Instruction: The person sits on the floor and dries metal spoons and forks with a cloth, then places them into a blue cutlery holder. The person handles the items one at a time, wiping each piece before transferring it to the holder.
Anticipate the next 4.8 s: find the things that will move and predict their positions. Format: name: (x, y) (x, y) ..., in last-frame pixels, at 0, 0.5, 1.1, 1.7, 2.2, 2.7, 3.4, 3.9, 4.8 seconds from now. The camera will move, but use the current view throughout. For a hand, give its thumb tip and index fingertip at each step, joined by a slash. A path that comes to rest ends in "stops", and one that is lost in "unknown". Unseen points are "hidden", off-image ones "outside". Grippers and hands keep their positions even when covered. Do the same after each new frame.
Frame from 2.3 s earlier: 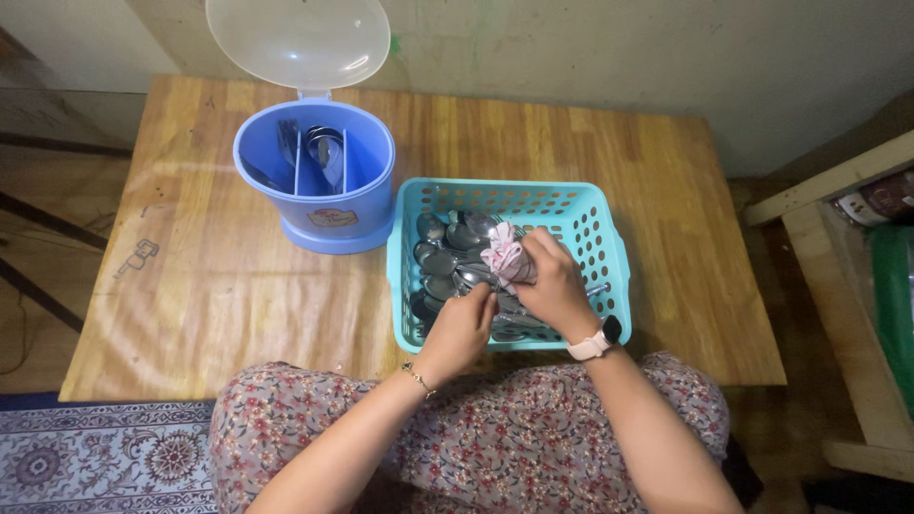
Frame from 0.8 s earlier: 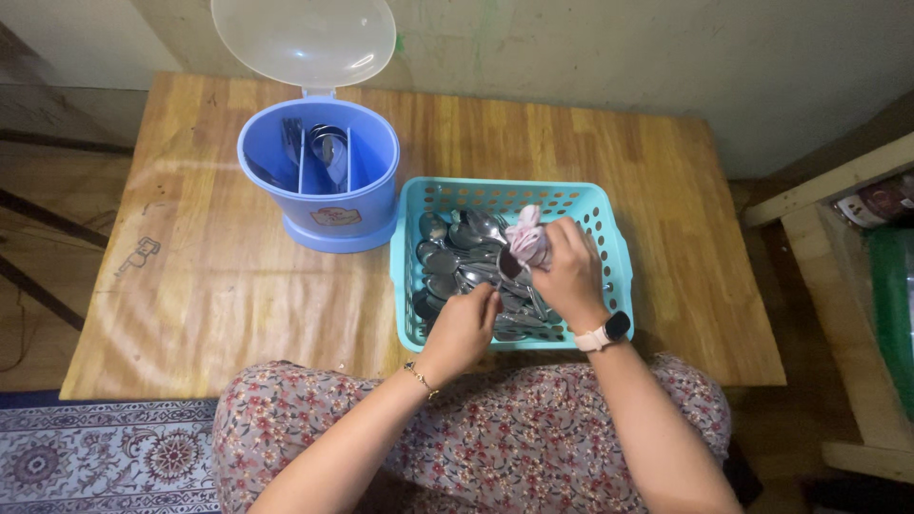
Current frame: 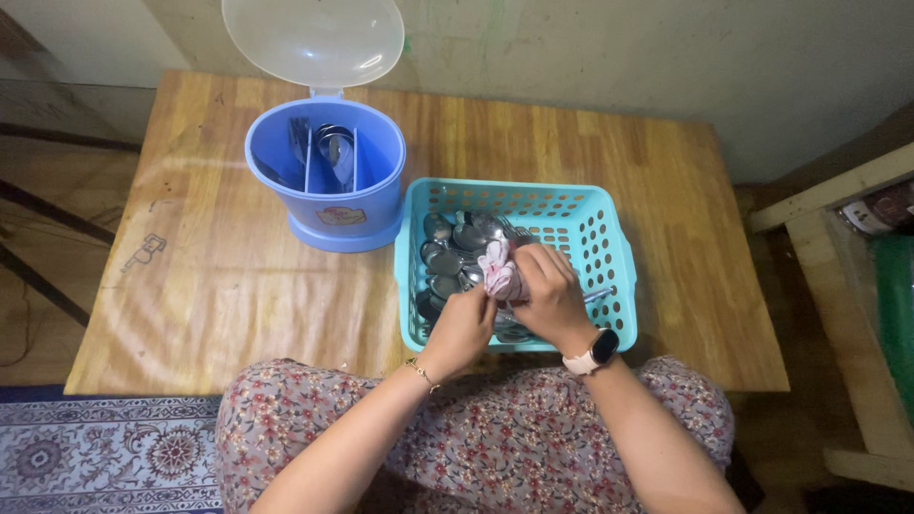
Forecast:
pink and white checked cloth: (500, 271) (538, 234) (497, 270) (503, 259) (552, 218) (531, 259) (515, 265) (536, 247) (548, 236)
metal spoon: (515, 282) (521, 286) hidden hidden (510, 270) (516, 256) (512, 250) (513, 285) (517, 285)
left hand: (495, 297)/(495, 297) (512, 308)/(506, 314) (496, 298)/(494, 301) (498, 291)/(494, 295) (506, 296)/(501, 305) (506, 291)/(508, 289) (499, 286)/(496, 289) (511, 299)/(507, 309) (513, 303)/(505, 314)
right hand: (507, 287)/(514, 260) (535, 250)/(550, 230) (504, 284)/(507, 260) (503, 274)/(516, 250) (532, 232)/(549, 216) (550, 227)/(516, 220) (506, 259)/(504, 246) (523, 241)/(523, 232) (530, 229)/(536, 223)

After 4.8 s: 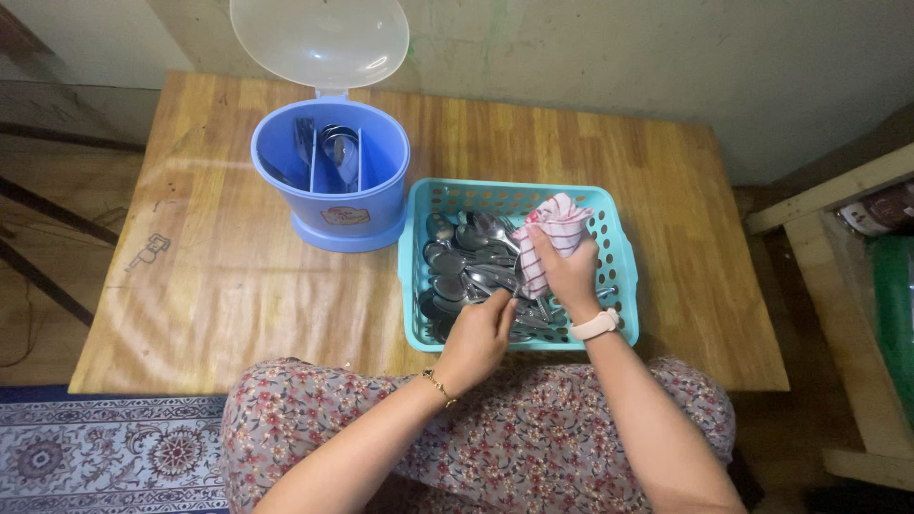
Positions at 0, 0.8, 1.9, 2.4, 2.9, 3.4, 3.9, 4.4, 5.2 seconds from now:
pink and white checked cloth: (550, 236) (526, 259) (564, 227) (508, 264) (523, 259) (527, 258) (553, 235) (572, 227) (540, 249)
metal spoon: (520, 284) (525, 244) (536, 282) (514, 240) (522, 246) (523, 263) (528, 285) (541, 278) (528, 292)
left hand: (515, 302)/(507, 313) (513, 293)/(506, 301) (523, 310)/(516, 319) (504, 294)/(506, 304) (521, 305)/(518, 320) (527, 312)/(522, 329) (530, 318)/(526, 333) (536, 330)/(528, 340) (530, 316)/(521, 329)
right hand: (532, 229)/(538, 223) (519, 250)/(515, 241) (555, 213)/(550, 207) (500, 262)/(496, 255) (513, 247)/(512, 239) (519, 242)/(512, 243) (535, 228)/(540, 222) (567, 209)/(560, 207) (530, 237)/(527, 235)

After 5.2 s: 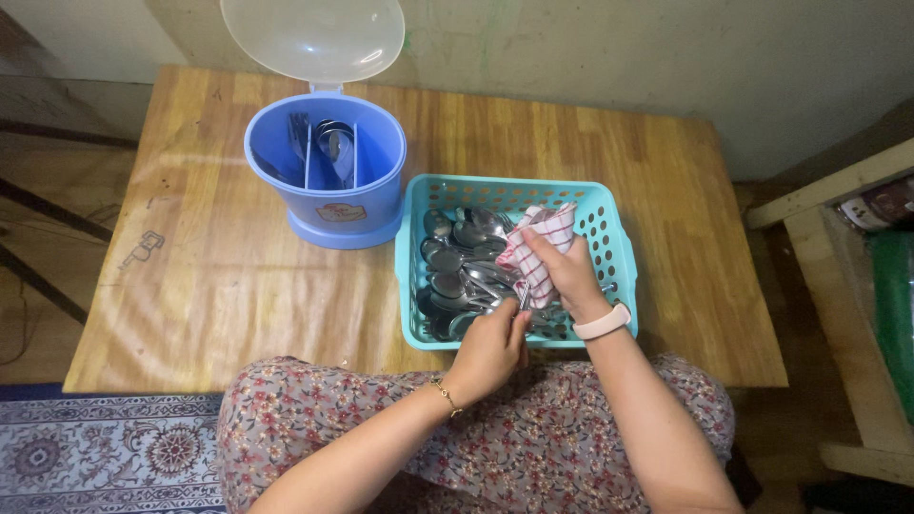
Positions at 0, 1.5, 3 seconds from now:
pink and white checked cloth: (538, 247) (569, 229) (521, 263)
metal spoon: (526, 290) (537, 275) (514, 246)
right hand: (528, 235)/(525, 233) (565, 212)/(561, 208) (504, 263)/(502, 251)

